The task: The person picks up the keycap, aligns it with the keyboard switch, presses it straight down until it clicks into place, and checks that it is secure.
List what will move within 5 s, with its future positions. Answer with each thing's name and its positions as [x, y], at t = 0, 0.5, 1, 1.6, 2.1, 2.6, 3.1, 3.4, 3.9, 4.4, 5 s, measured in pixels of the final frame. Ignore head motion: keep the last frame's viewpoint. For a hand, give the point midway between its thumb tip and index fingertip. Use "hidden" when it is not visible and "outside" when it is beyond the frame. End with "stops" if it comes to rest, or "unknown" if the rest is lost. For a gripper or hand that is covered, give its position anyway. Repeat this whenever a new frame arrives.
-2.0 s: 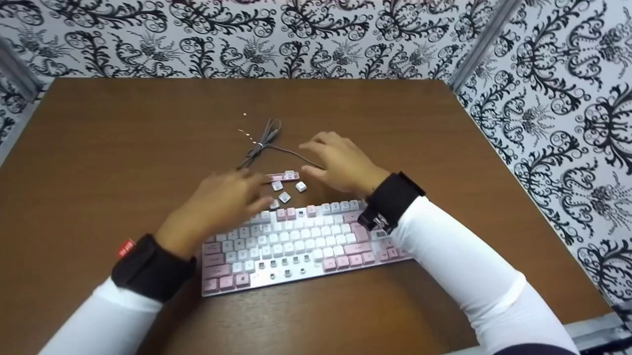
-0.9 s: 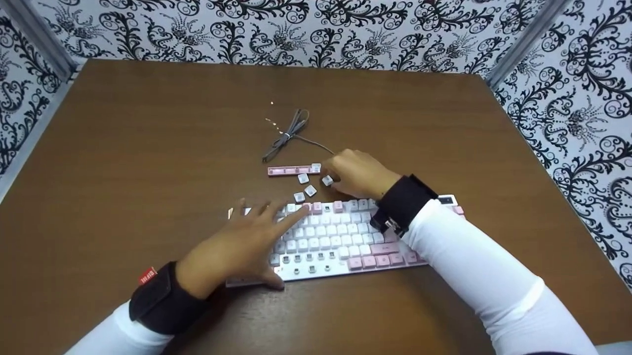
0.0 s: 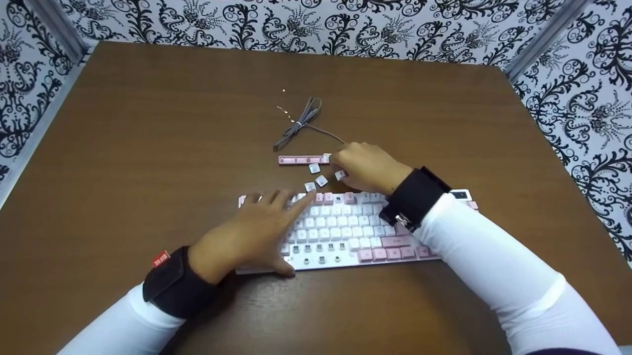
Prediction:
right hand: [342, 179] [336, 208] [326, 245] [325, 245] [323, 244] [324, 243] stops

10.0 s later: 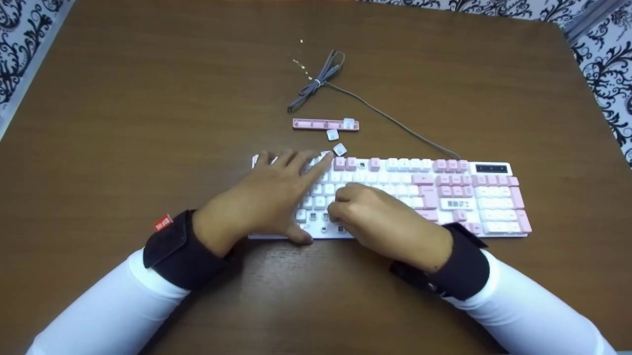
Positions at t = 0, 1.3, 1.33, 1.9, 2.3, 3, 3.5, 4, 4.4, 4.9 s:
white keycap: [349, 123] [348, 123] [348, 122] [349, 121] [359, 118] [371, 126] [376, 128] [376, 127] [375, 130] [374, 138]
right hand: [338, 224] [352, 125] [351, 125] [351, 125] [364, 120] [376, 125] [383, 128] [379, 129] [377, 133] [374, 142]

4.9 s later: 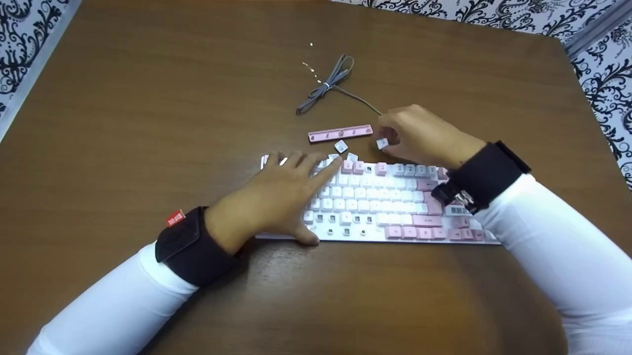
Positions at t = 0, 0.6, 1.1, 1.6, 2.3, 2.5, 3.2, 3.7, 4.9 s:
white keycap: [382, 143] [380, 165] hidden hidden hidden hidden hidden hidden hidden
right hand: [382, 147] [379, 173] [366, 211] [362, 224] [363, 224] [364, 224] [361, 225] stops

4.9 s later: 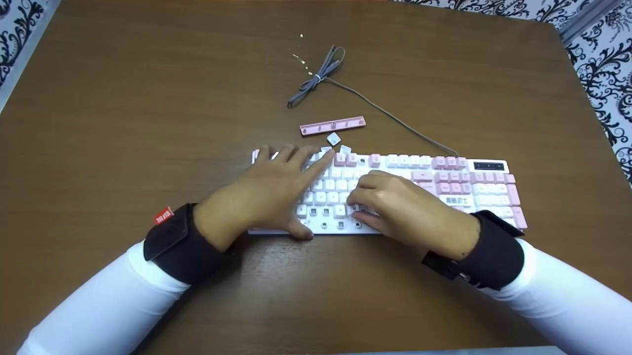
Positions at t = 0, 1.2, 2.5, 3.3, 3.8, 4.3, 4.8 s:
right hand: [353, 215] [354, 218] [354, 217] [371, 175] [379, 138] [359, 143] [342, 153]

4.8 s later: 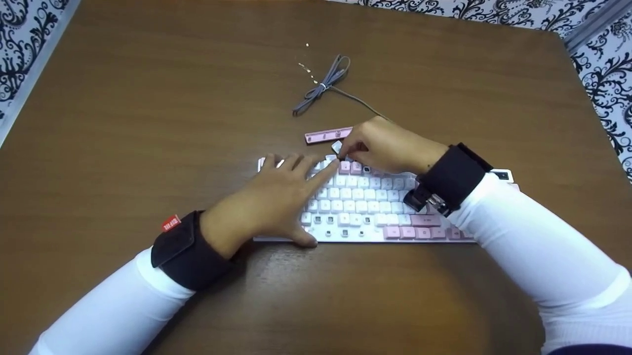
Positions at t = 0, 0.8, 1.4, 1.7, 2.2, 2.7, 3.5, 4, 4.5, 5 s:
white keycap: [359, 155] [372, 150] [377, 148] [378, 147] [388, 141] [399, 142] [399, 143] [394, 147] stops
right hand: [346, 161] [368, 148] [375, 156] [374, 151] [391, 145] [400, 147] [400, 148] [393, 151] stops

